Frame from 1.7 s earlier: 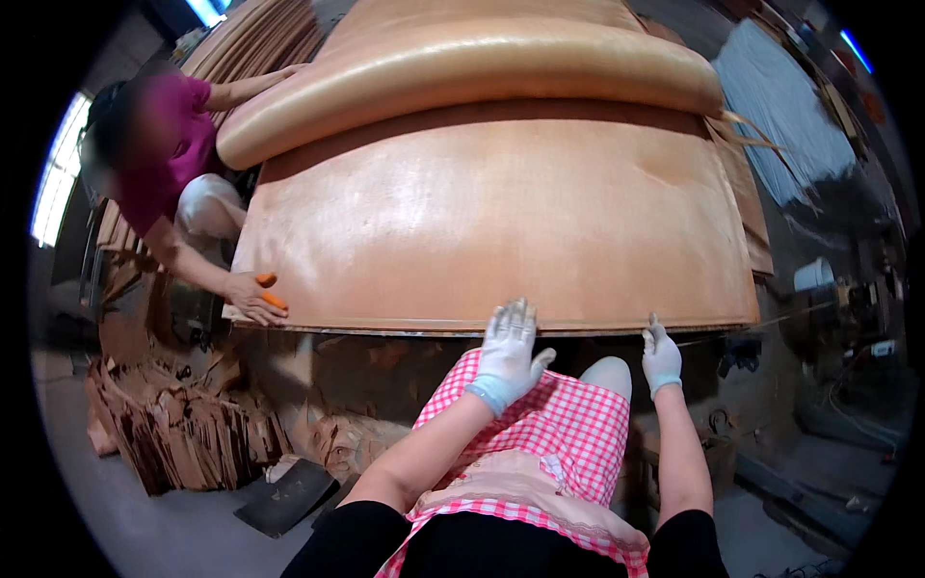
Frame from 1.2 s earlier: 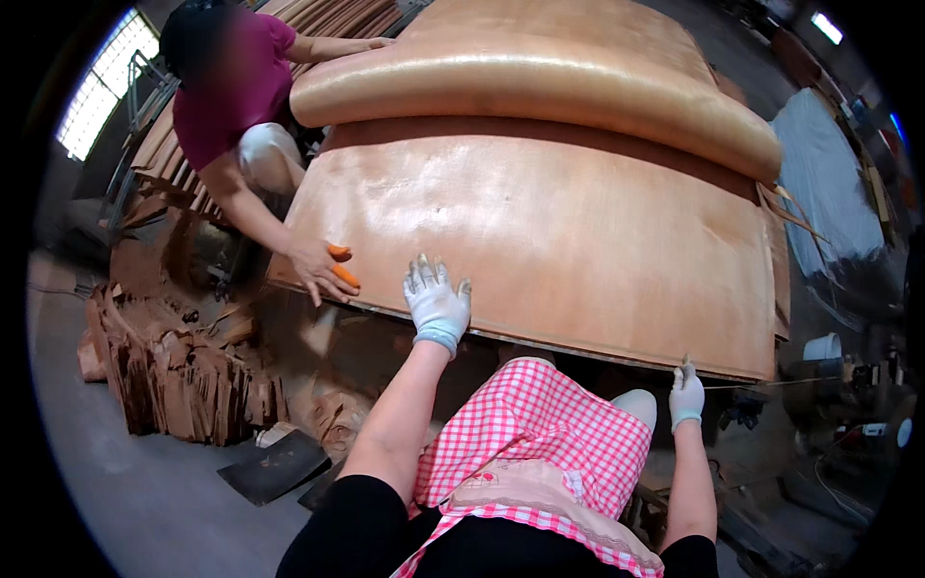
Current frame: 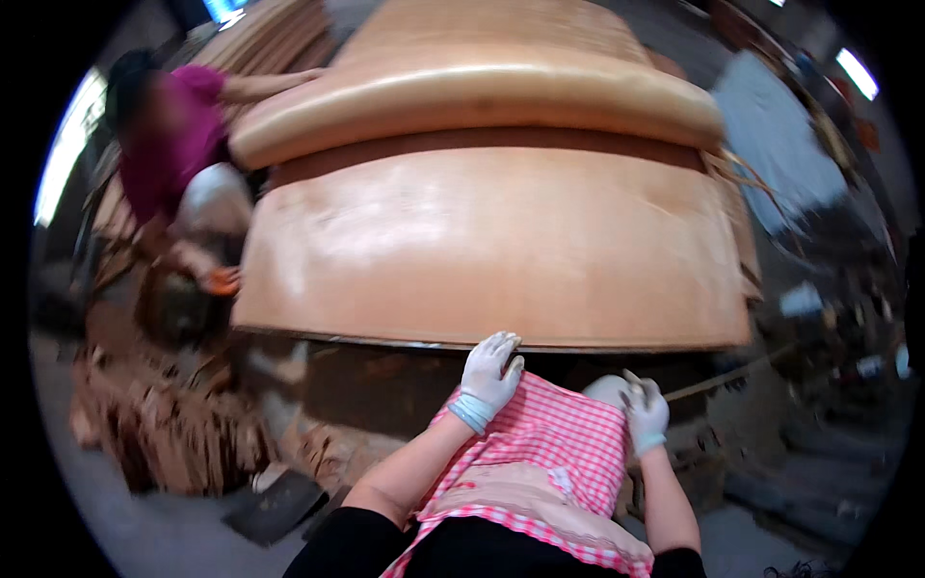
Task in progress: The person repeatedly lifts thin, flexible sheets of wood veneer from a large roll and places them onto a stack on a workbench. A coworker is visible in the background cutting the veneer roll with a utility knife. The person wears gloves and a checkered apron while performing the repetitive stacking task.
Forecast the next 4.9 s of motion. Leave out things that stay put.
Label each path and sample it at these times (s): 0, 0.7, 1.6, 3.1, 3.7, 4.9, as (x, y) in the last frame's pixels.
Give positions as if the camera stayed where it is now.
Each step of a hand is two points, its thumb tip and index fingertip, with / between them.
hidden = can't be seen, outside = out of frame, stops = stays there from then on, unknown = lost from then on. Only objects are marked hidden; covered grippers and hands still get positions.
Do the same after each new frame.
thin wood veneer sheet: (499, 246) (499, 246) (499, 246) (471, 231) (468, 232) (452, 231)
narrow brown paper tape: (715, 383) (655, 368) (675, 375) stops
left hand: (519, 361)/(515, 339) (310, 354)/(290, 348) (324, 297)/(302, 285) (345, 288)/(322, 321) (352, 291)/(321, 318) (303, 292)/(304, 291)
right hand: (636, 385)/(629, 382) (574, 364)/(573, 370) (575, 370)/(572, 376) (569, 368)/(568, 374) stops

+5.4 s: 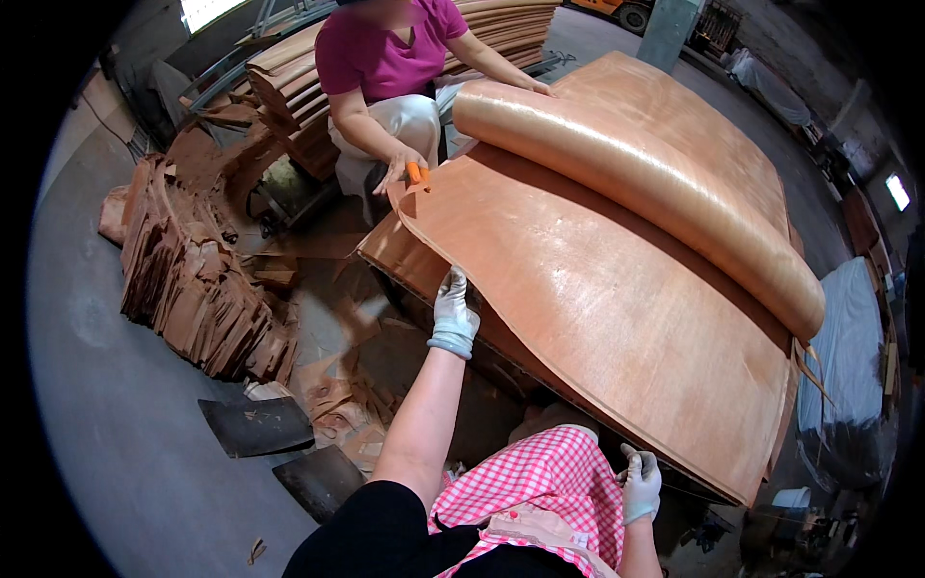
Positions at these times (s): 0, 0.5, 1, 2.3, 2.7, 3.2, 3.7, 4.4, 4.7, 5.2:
thin wood veneer sheet: (604, 301) (689, 191) stops
narrow brown paper tape: (705, 494) (703, 497) (695, 496) (696, 500) (697, 501) (695, 495) (704, 504) (701, 480) (639, 454) (555, 394)
left hand: (455, 270)/(459, 266) (531, 375)/(520, 346) (600, 474)/(605, 440) (613, 471)/(621, 461) (616, 469)/(622, 460) (612, 463)/(611, 452) (600, 454)/(607, 445) (589, 431)/(586, 428) (586, 424)/(581, 422) (444, 311)/(437, 312)
right hand: (636, 454)/(630, 458) (640, 457)/(634, 462) (616, 457)/(611, 460) (624, 459)/(615, 462) (624, 457)/(615, 461) (624, 454)/(612, 441) (619, 449)/(595, 443) (666, 461)/(666, 445) (669, 458)/(669, 448) (671, 462)/(671, 463)

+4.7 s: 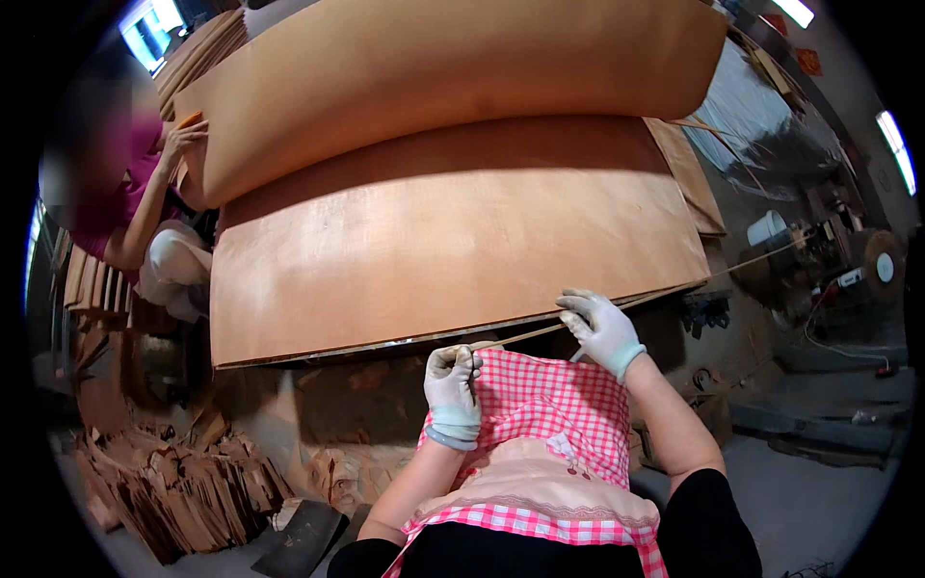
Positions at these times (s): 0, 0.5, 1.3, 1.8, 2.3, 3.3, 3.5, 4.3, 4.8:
narrow brown paper tape: (535, 334) (420, 344) (384, 348) (427, 336) (498, 322) (605, 300) (618, 293) (599, 300) (726, 287)
left hand: (461, 349)/(457, 351) (293, 358)/(289, 363) (237, 355)/(233, 362) (231, 359)/(217, 368) (256, 325)/(224, 332) unknown
right hand: (567, 315)/(565, 303) (588, 308)/(591, 306) (628, 301)/(635, 302) (607, 299)/(622, 298) (589, 300)/(604, 297) (699, 278)/(697, 275) (701, 278)/(698, 275) (693, 277)/(697, 279) (648, 314)/(651, 319)

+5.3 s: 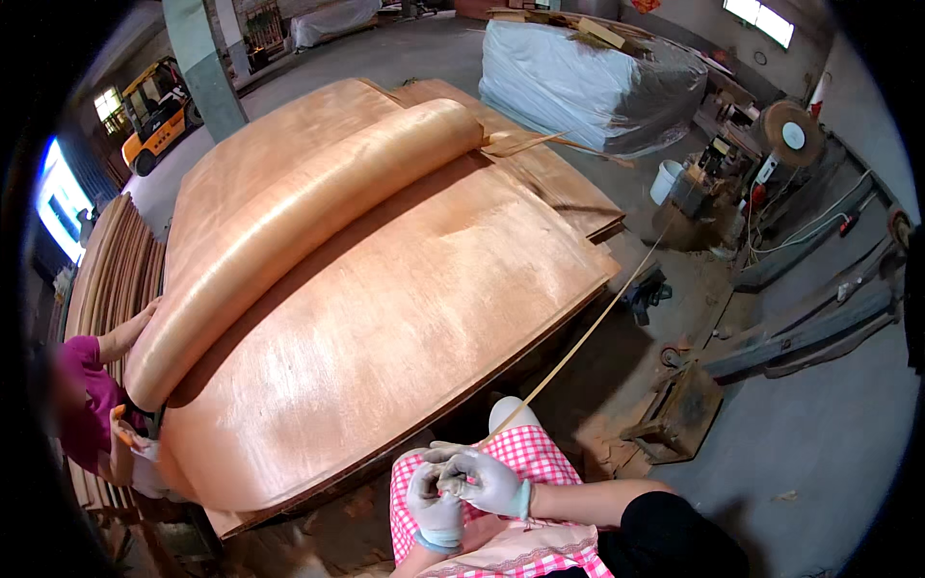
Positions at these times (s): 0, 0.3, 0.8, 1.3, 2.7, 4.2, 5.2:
narrow brown paper tape: (571, 351) (565, 355) (483, 393) (399, 435) (358, 496) (362, 495) (351, 473)
left hand: (458, 477)/(444, 467) (441, 473)/(429, 459) (401, 457)/(402, 459) (309, 492)/(310, 494) (237, 547)/(241, 551) (244, 545)/(244, 549) (241, 521)/(241, 528)
right hand: (443, 486)/(441, 480) (424, 475)/(419, 458) (461, 424)/(451, 406) (478, 363)/(474, 350) (570, 350)/(570, 346) (585, 338)/(586, 334) (544, 332)/(552, 322)

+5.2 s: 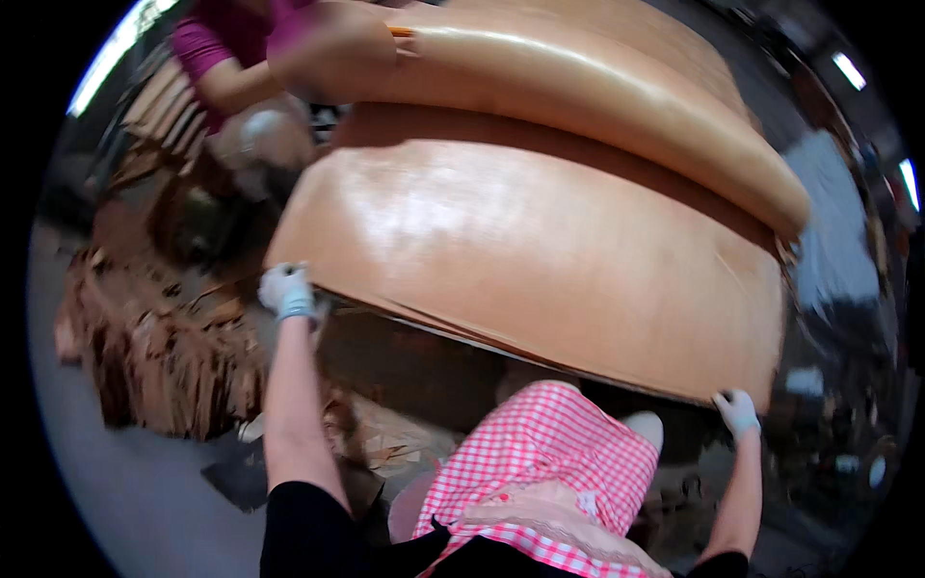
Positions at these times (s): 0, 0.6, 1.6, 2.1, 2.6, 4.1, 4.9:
narrow brown paper tape: (499, 342) (552, 361) (688, 387) (693, 387) (795, 413) (579, 356) (473, 334)
left hand: (305, 264)/(296, 268) (291, 258)/(254, 258) (621, 367)/(625, 318) (615, 364)/(622, 316) (581, 351)/(587, 332) (484, 322)/(478, 322) (296, 261)/(290, 264)
right hand: (716, 398)/(721, 396) (692, 395)/(700, 396) (751, 407)/(750, 403) (751, 405)/(750, 400) (749, 403)/(748, 398) (663, 386)/(662, 384) (691, 391)/(694, 392)

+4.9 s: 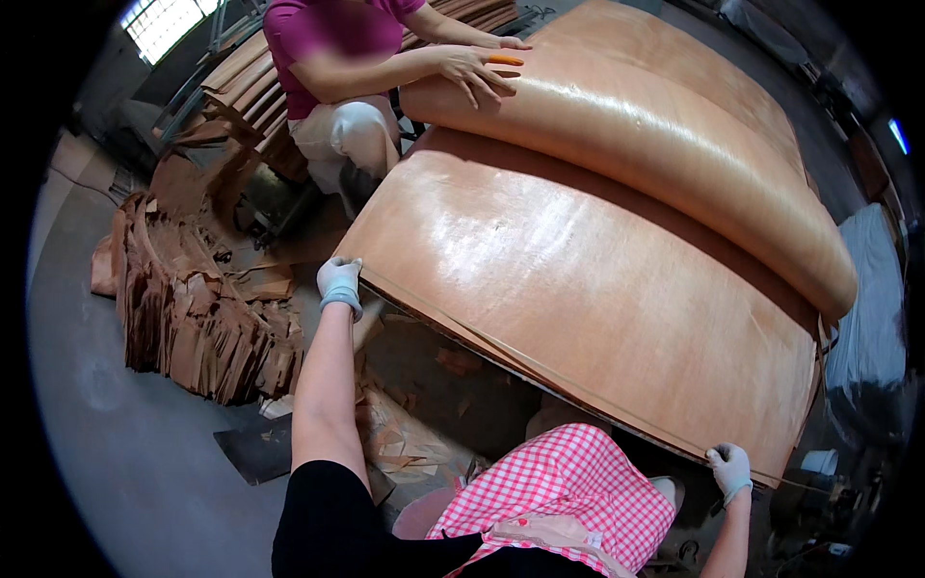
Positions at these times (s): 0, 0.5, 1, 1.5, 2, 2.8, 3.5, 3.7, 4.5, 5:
narrow brown paper tape: (520, 366) (553, 380) (626, 415) (694, 444) (789, 506) (617, 418) (558, 378) (568, 386) (689, 441) (710, 450)
left hand: (358, 260)/(350, 262) (344, 255)/(326, 253) (483, 286)/(464, 252) (656, 424)/(673, 370) (661, 427)/(655, 385) (564, 383)/(563, 383) (377, 270)/(368, 276) (362, 264)/(350, 265) (663, 425)/(678, 380) (656, 423)/(670, 376)
right hand: (710, 454)/(712, 455) (696, 447)/(704, 448) (685, 442)/(690, 443) (715, 455)/(712, 449) (759, 478)/(757, 480) (666, 450)/(672, 440) (713, 456)/(721, 456) (705, 452)/(714, 454) (711, 458)/(709, 453) (761, 474)/(761, 471)

